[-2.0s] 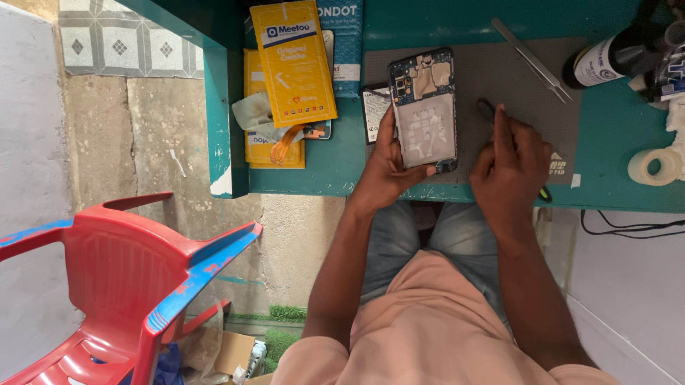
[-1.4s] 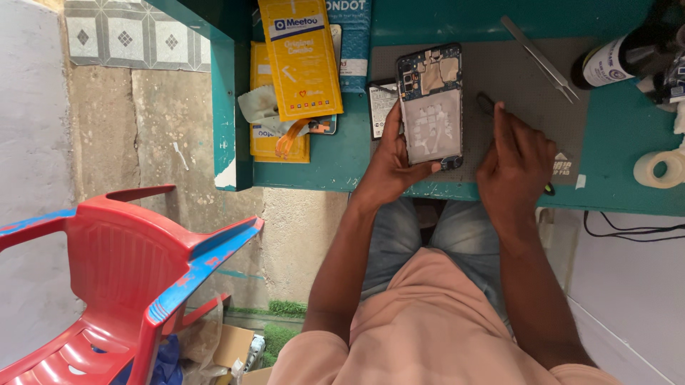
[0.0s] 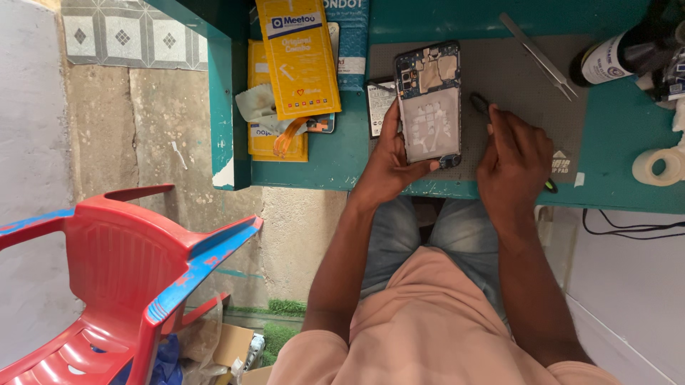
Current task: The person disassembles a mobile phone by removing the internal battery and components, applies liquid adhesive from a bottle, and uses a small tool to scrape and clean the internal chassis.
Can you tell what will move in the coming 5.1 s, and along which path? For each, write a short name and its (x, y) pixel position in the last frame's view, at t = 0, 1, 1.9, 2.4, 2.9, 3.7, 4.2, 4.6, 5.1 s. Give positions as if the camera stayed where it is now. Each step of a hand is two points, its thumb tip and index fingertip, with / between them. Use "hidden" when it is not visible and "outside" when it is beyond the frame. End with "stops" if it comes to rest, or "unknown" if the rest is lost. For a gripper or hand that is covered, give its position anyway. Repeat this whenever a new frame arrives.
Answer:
opened phone chassis: (429, 105) (441, 115) (422, 101) (419, 99) (417, 99) (416, 102) (415, 104) (418, 99) (419, 99)
green and black toothbrush: (512, 141) (516, 142) (513, 123) (516, 122) (525, 112) (553, 75) stops
dark glue cleaner bottle: (619, 56) (619, 56) (619, 56) (619, 56) (619, 56) (639, 59) (582, 123) (526, 108) (520, 108)
left hand: (436, 166)/(404, 92) (438, 167)/(418, 102) (436, 162)/(398, 92) stops
right hand: (496, 133)/(494, 114) (497, 132)/(494, 113) (503, 137)/(494, 123) (514, 136)/(514, 117) (514, 137)/(513, 112) (601, 81)/outside (649, 147)/(588, 93) (571, 129)/(538, 91) (560, 119)/(531, 90)

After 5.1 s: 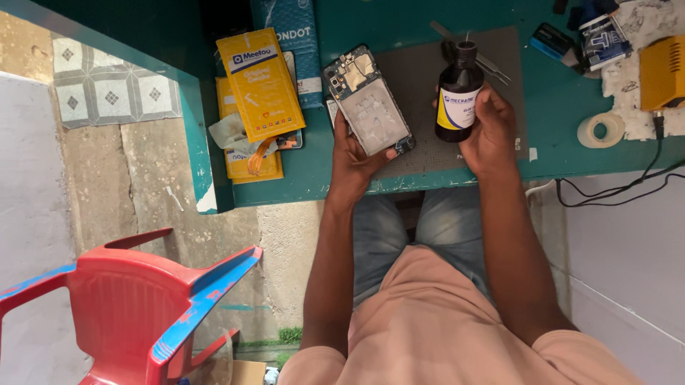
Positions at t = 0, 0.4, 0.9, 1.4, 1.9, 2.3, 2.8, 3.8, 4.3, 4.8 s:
dark glue cleaner bottle: (459, 95) (456, 91) (455, 90) (456, 87) (450, 86) (447, 87) (446, 88) (496, 76) (463, 92) (465, 106)
left hand: (395, 154)/(349, 98) (396, 153)/(351, 97) (396, 153)/(350, 97) (395, 153)/(349, 97) (396, 153)/(349, 96) (396, 152)/(350, 96) (396, 153)/(351, 96) (396, 152)/(350, 95) (393, 147)/(345, 95) (384, 141)/(344, 96)
right hand: (485, 95)/(460, 77) (481, 93)/(460, 81) (482, 90)/(461, 74) (484, 87)/(464, 72) (473, 91)/(457, 76) (465, 93)/(454, 76) (463, 97)/(455, 80) (486, 93)/(534, 59) (435, 113)/(481, 77) (436, 127)/(483, 90)

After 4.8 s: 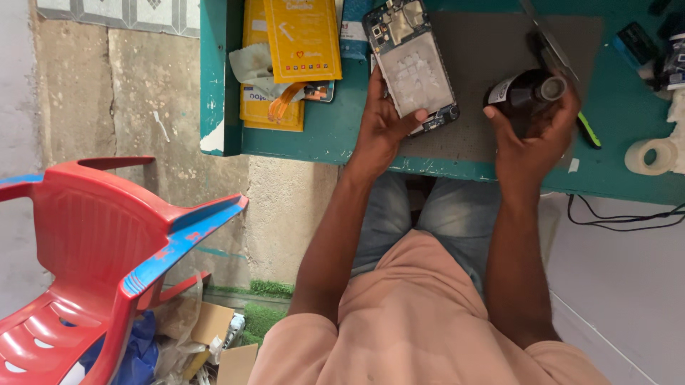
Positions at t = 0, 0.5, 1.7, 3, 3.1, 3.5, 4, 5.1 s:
opened phone chassis: (411, 66) (398, 61) (396, 62) (396, 63) (396, 63) (396, 63) (397, 62) (401, 58)
green and black toothbrush: (573, 105) (573, 105) (573, 105) (573, 105) (573, 105) (573, 105) (573, 105) (564, 93)
dark glue cleaner bottle: (521, 96) (492, 127) (488, 134) (486, 135) (486, 135) (486, 136) (579, 112) (599, 6)
left hand: (426, 115)/(390, 54) (423, 112)/(375, 54) (424, 112)/(374, 57) (425, 112)/(375, 56) (425, 111)/(374, 57) (425, 112)/(376, 56) (425, 112)/(377, 56) (428, 112)/(380, 52)
right hand: (484, 113)/(551, 82) (489, 138)/(514, 108) (489, 143)/(478, 126) (486, 139)/(475, 127) (486, 138)/(474, 128) (488, 138)/(475, 127) (530, 121)/(611, 102) (568, 110)/(571, 101)

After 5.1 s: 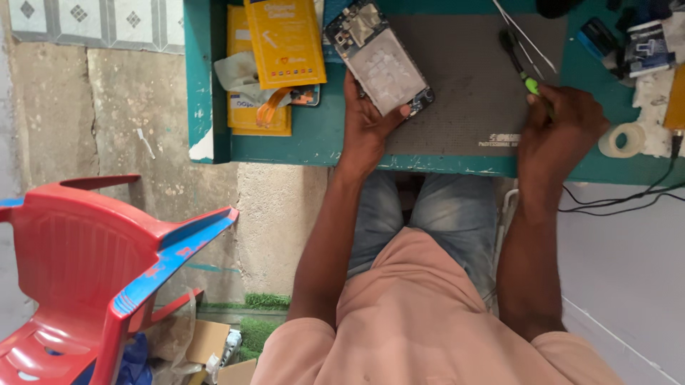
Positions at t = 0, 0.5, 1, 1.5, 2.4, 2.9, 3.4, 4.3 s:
opened phone chassis: (380, 61) (376, 62) (375, 64) (376, 63) (370, 59) stops
green and black toothbrush: (532, 87) (458, 143) (443, 151) (431, 148) (429, 144) (425, 152) (455, 160) (426, 144)
left hand: (409, 110)/(360, 57) (406, 109)/(356, 60) (403, 108)/(357, 61) (401, 106)/(357, 60) (396, 105)/(349, 61) (394, 108)/(348, 61) (394, 103)/(344, 59) (399, 107)/(350, 62)
right hand: (537, 102)/(538, 94) (456, 155)/(461, 130) (439, 161)/(442, 137) (435, 159)/(433, 134) (439, 160)/(430, 135) (436, 159)/(430, 136) (448, 168)/(447, 148) (417, 117)/(419, 94)

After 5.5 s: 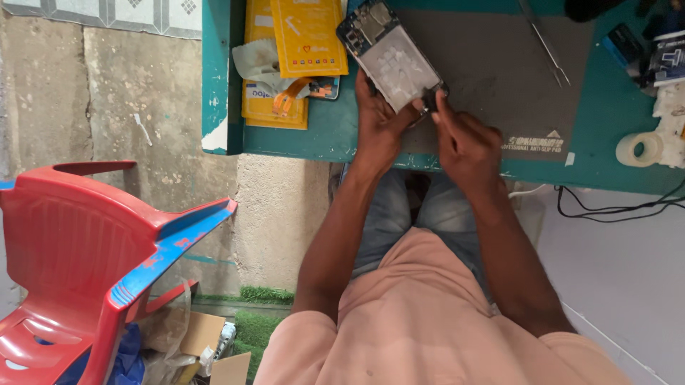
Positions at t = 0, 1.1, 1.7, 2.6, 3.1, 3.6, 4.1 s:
opened phone chassis: (392, 59) (412, 109) (441, 241) (436, 247) (435, 255) stops
green and black toothbrush: (449, 142) (481, 176) (499, 212) (500, 220) (494, 221) stops
left hand: (417, 108)/(372, 58) (439, 159)/(395, 119) (442, 220)/(444, 210) (444, 231)/(438, 222) (445, 229)/(434, 225) stops
right hand: (433, 121)/(434, 98) (477, 151)/(477, 145) (469, 206)/(468, 202) (472, 223)/(472, 204) (460, 220)/(460, 205) stops

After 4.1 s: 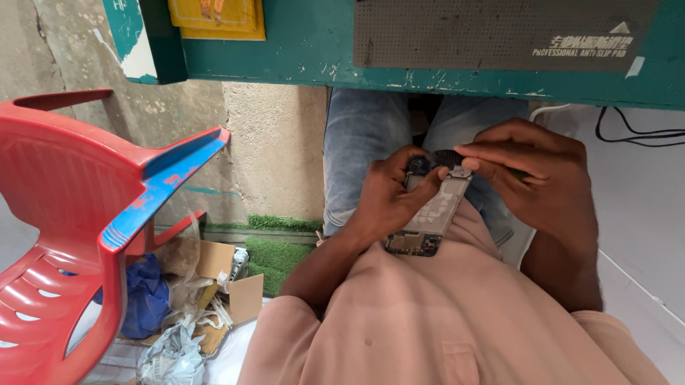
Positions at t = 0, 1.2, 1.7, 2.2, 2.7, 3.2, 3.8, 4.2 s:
opened phone chassis: (429, 205) (428, 206) (425, 204) (414, 202) (414, 203) (410, 202) (404, 205) (400, 204)
green and black toothbrush: (512, 171) (505, 164) (505, 167) (576, 129) outside outside hidden hidden
left hand: (445, 173)/(432, 167) (441, 168)/(434, 162) (439, 168)/(431, 165) (425, 159)/(419, 159) (424, 162)/(416, 162) (420, 162)/(411, 161) (411, 165)/(403, 165) (407, 163)/(399, 161)
right hand: (465, 161)/(462, 143) (463, 160)/(456, 141) (464, 164)/(457, 145) (538, 118)/(536, 111) outside outside unknown

